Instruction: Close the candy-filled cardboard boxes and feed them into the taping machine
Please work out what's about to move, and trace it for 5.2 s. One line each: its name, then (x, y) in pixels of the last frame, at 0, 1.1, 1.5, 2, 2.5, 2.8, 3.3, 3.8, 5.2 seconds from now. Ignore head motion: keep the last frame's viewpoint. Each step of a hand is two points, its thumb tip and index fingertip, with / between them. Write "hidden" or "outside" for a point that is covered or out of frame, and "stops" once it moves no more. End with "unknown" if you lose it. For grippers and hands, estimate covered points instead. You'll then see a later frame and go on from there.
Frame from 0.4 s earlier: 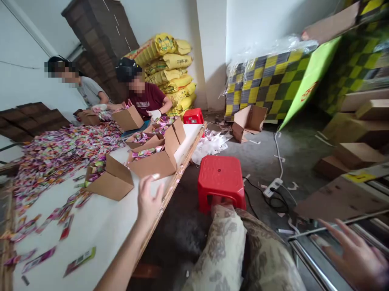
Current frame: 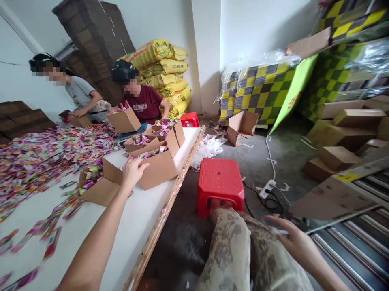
candy-filled cardboard box: (154, 164) outside outside outside outside outside outside outside outside
left hand: (147, 164)/(143, 167) outside outside outside outside outside outside outside (248, 236)/(240, 225)

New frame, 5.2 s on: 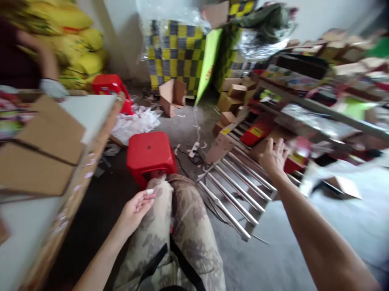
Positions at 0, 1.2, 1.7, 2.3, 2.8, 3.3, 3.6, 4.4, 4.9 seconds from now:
candy-filled cardboard box: (38, 155) (102, 201) (233, 196) (231, 186) (234, 190) (233, 189) (237, 190) (229, 187) (230, 183)
purple candy packet: hidden (120, 261) (281, 231) (253, 166) (256, 193) hidden hidden hidden hidden
left hand: (154, 199)/(153, 192) (136, 254)/(115, 265) (285, 237)/(271, 229) (257, 184)/(256, 178) (264, 200)/(254, 198) (219, 162)/(221, 155) (212, 182)/(212, 178) (220, 192)/(216, 189) (230, 185)/(222, 176)
right hand: (260, 153)/(267, 141) (161, 193)/(148, 195) unknown

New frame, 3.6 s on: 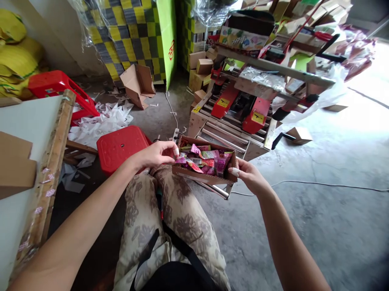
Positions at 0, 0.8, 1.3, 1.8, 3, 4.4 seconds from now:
left hand: (176, 161)/(177, 157) (192, 168)/(190, 167) (200, 160)/(192, 154) (198, 161)/(201, 156) (203, 165)/(199, 152) outside/(13, 253)
right hand: (229, 169)/(238, 171) (209, 175)/(218, 169) (215, 167)/(220, 165) (206, 159)/(207, 137) (200, 175)/(202, 156) (178, 162)/(171, 158)

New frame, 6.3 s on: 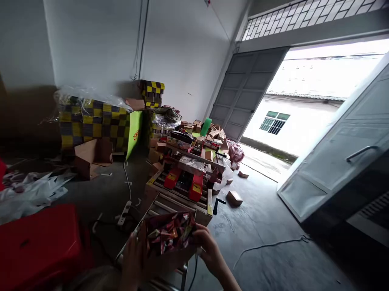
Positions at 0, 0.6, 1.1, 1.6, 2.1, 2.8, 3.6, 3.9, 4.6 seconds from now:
candy-filled cardboard box: (169, 241) (162, 245) (163, 244) (167, 244) (168, 255) (172, 255) hidden hidden hidden
left hand: (140, 244)/(137, 227) (176, 250)/(184, 237) (170, 246)/(178, 232) (172, 239)/(173, 225) (156, 218)/(162, 213) (169, 226)/(168, 213) (116, 260)/(120, 252) outside unknown
right hand: (195, 247)/(193, 234) (183, 252)/(176, 236) (178, 239)/(176, 233) (170, 227)/(172, 212) (170, 232)/(169, 216) (172, 228)/(172, 214) unknown

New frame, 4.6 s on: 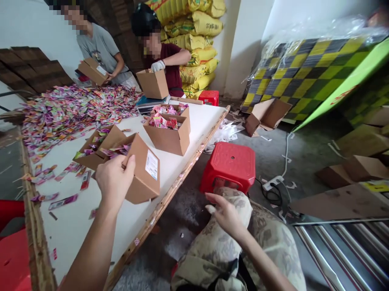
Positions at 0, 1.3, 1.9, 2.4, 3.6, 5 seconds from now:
candy-filled cardboard box: (132, 168) hidden (380, 264) outside outside outside

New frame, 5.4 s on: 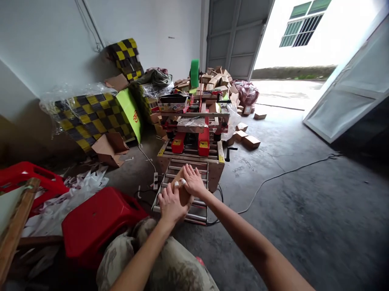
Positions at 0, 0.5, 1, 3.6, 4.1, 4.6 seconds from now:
candy-filled cardboard box: (180, 192) (180, 189) (186, 148) hidden hidden hidden
candy-filled cardboard box: hidden hidden outside (180, 202) (183, 187) (178, 187)
left hand: (189, 202)/(178, 185) (162, 198)/(162, 185) (99, 260)/(107, 251) unknown
right hand: (181, 183)/(182, 171) (174, 217)/(172, 187) (175, 163)/(174, 154) (207, 193)/(202, 191) (198, 188)/(195, 188) (198, 198)/(194, 192)

